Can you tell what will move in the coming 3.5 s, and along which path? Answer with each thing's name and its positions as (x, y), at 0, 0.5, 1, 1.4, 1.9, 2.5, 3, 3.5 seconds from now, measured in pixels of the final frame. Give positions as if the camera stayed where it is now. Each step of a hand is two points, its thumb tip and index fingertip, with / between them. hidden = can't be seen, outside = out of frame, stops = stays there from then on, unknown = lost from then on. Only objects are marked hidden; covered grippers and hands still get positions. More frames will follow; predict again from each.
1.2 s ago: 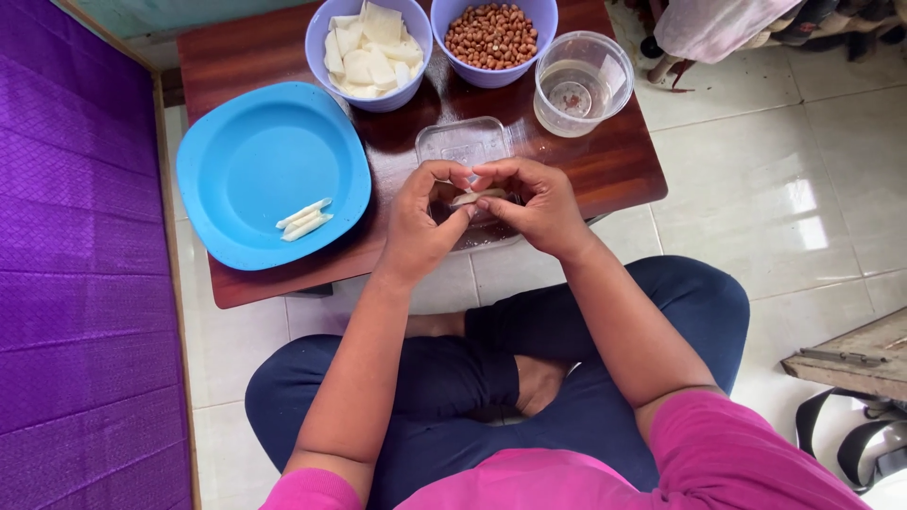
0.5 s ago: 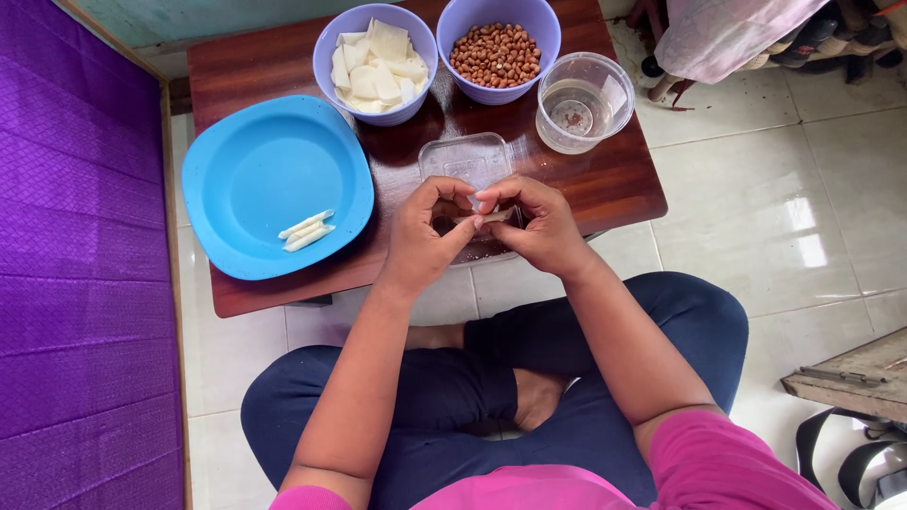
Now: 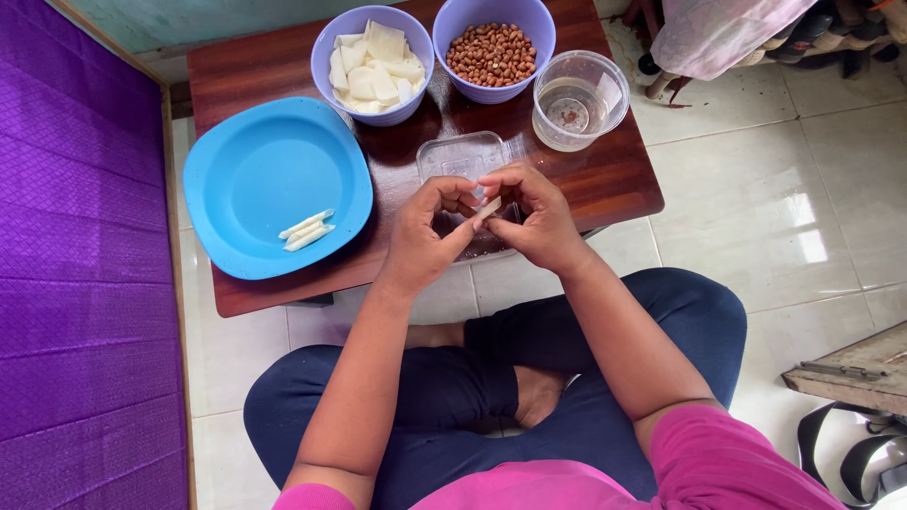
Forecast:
left hand: (485, 223)/(477, 187) (475, 216)/(463, 178) (477, 215)/(464, 173) (477, 212)/(468, 181) (477, 212)/(469, 185) (480, 213)/(467, 186) (473, 207)/(461, 187) (484, 213)/(477, 199)

